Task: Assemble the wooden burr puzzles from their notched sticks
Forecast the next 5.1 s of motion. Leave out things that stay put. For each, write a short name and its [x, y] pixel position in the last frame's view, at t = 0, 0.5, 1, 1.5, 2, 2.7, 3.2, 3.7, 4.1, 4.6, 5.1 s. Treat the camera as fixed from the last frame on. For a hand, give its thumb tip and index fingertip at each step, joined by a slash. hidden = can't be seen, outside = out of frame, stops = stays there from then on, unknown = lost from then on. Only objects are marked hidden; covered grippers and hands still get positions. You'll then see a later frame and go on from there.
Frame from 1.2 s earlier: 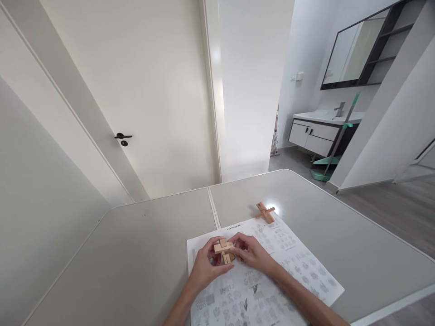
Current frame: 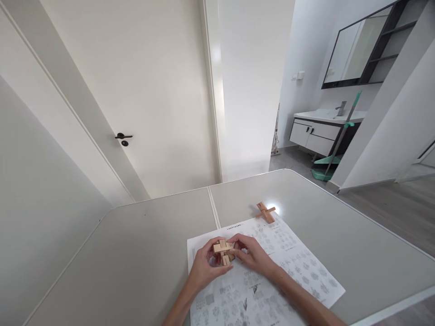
light wooden burr puzzle: [224, 251] [224, 251] [224, 251] [223, 250] [217, 241] [221, 244] [222, 248] [223, 248] [225, 250] [225, 255] [246, 220]
left hand: [233, 267]/[225, 241] [232, 267]/[225, 240] [233, 268]/[225, 241] [232, 266]/[224, 240] [225, 252]/[215, 232] [227, 255]/[220, 235] [227, 259]/[224, 238] [230, 259]/[225, 238] [234, 267]/[229, 241] [234, 268]/[230, 242] [220, 242]/[216, 234]
right hand: [231, 249]/[229, 247] [232, 249]/[229, 247] [231, 249]/[229, 248] [230, 248]/[228, 247] [230, 256]/[234, 248] [232, 247]/[227, 244] [232, 249]/[226, 246] [230, 251]/[226, 247] [233, 243]/[230, 248] [231, 245]/[233, 258] [247, 221]/[247, 223]

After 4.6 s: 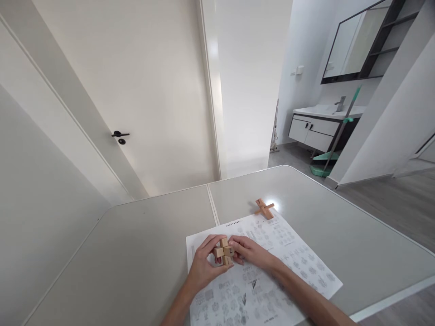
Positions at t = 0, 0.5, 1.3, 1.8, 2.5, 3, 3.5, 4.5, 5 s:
light wooden burr puzzle: [224, 252] [245, 216] [252, 210] stops
brown wooden cross puzzle: [264, 209] [264, 209] [264, 209] [264, 209] [264, 209] [264, 209] [266, 208] [232, 225] [218, 242]
left hand: [233, 264]/[228, 239] [219, 239]/[215, 231] [222, 241]/[223, 244] [223, 243]/[223, 245] [230, 257]/[229, 251] [228, 252]/[227, 250] [221, 244]/[222, 243] [218, 241]/[216, 230] [226, 256]/[220, 230]
right hand: [230, 241]/[232, 254] [245, 217]/[245, 220] [235, 228]/[235, 234] [235, 229]/[235, 233] [234, 229]/[233, 233] [235, 228]/[234, 231] [265, 207]/[256, 220] [233, 234]/[234, 249] [225, 251]/[233, 263]

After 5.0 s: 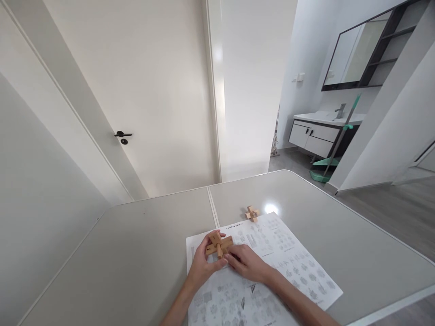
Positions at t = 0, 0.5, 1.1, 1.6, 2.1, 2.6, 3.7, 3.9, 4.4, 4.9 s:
brown wooden cross puzzle: [219, 244] [223, 249] [224, 241] [222, 242] [227, 240] [235, 221] [231, 251] stops
left hand: [227, 258]/[221, 232] [235, 269]/[222, 232] [231, 262]/[224, 244] [228, 256]/[223, 248] [226, 250]/[231, 254] [198, 233]/[201, 240] [217, 241]/[218, 249] [217, 240]/[218, 249] [218, 239]/[217, 250] [209, 237]/[209, 236]
right hand: [226, 254]/[233, 266] [230, 239]/[236, 251] [233, 239]/[232, 255] [231, 237]/[235, 258] [234, 235]/[240, 255] [242, 222]/[240, 236] [233, 251]/[229, 243] [234, 240]/[231, 241] [237, 238]/[235, 241] [231, 238]/[234, 237]

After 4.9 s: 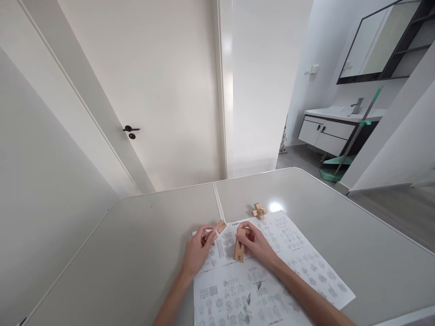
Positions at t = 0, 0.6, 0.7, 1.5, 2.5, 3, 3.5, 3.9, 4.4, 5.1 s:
light wooden burr puzzle: [259, 211] [259, 211] [259, 211] [259, 211] [259, 211] [259, 211] [259, 208] [259, 208] [258, 208] [227, 237]
brown wooden cross puzzle: [239, 246] [225, 247] [223, 246] [219, 247] [205, 232] stops
left hand: [214, 232]/[214, 231] [219, 244]/[218, 243] [212, 238]/[211, 239] [228, 258]/[224, 236] [234, 260]/[239, 260] [234, 255]/[238, 257] [232, 254]/[236, 256] [232, 254]/[236, 256] [232, 254]/[236, 256] [229, 244]/[226, 227]
right hand: [237, 233]/[239, 233] [233, 243]/[234, 241] [235, 241]/[235, 240] [234, 249]/[227, 241] [240, 230]/[239, 234] [248, 220]/[247, 227] [262, 211]/[261, 213] [259, 211]/[259, 209] [261, 210]/[261, 209] [239, 235]/[236, 234]

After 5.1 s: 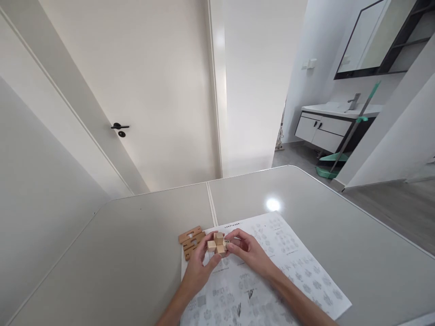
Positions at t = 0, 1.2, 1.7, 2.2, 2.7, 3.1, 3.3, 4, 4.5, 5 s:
light wooden burr puzzle: [217, 244] [221, 252] [223, 243] [216, 243] [217, 242] [220, 240] [217, 248] [225, 251] [221, 252] [221, 259]
left hand: [219, 253]/[217, 233] [227, 266]/[222, 240] [217, 246]/[220, 245] [205, 236]/[207, 245] [212, 240]/[216, 244] [219, 248]/[217, 231] [215, 248]/[213, 232] [219, 257]/[220, 255] [224, 268]/[218, 242] [229, 270]/[229, 243]
right hand: [229, 244]/[226, 242] [223, 263]/[222, 256] [223, 253]/[220, 241] [222, 263]/[222, 238] [225, 253]/[224, 245] [226, 250]/[233, 256] [224, 260]/[233, 266] [245, 260]/[249, 260] [235, 269]/[239, 264] [238, 262]/[234, 265]

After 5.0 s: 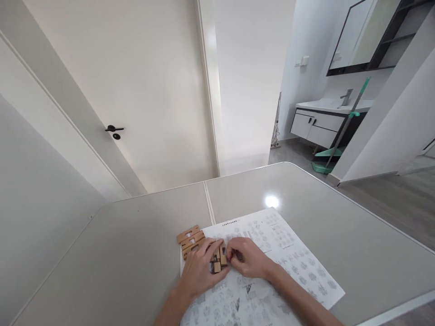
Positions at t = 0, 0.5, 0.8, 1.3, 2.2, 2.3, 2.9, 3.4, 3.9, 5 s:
light wooden burr puzzle: [219, 257] [220, 259] [220, 259] [220, 258] [200, 264] [201, 271] [200, 267] [195, 264] stops
left hand: [227, 267]/[226, 241] [231, 278]/[221, 241] [229, 278]/[220, 241] [229, 276]/[220, 240] [211, 276]/[206, 250] [210, 290]/[209, 258] [203, 275]/[199, 246] [170, 226]/[167, 233] [171, 231]/[162, 241] [174, 231]/[165, 242]
right hand: [236, 259]/[232, 262] [235, 255]/[231, 258] [236, 254]/[231, 257] [235, 253]/[231, 256] [234, 253]/[230, 257] [234, 253]/[230, 257] [235, 254]/[230, 258] [236, 252]/[232, 256] [244, 237]/[246, 244] [237, 252]/[238, 261]

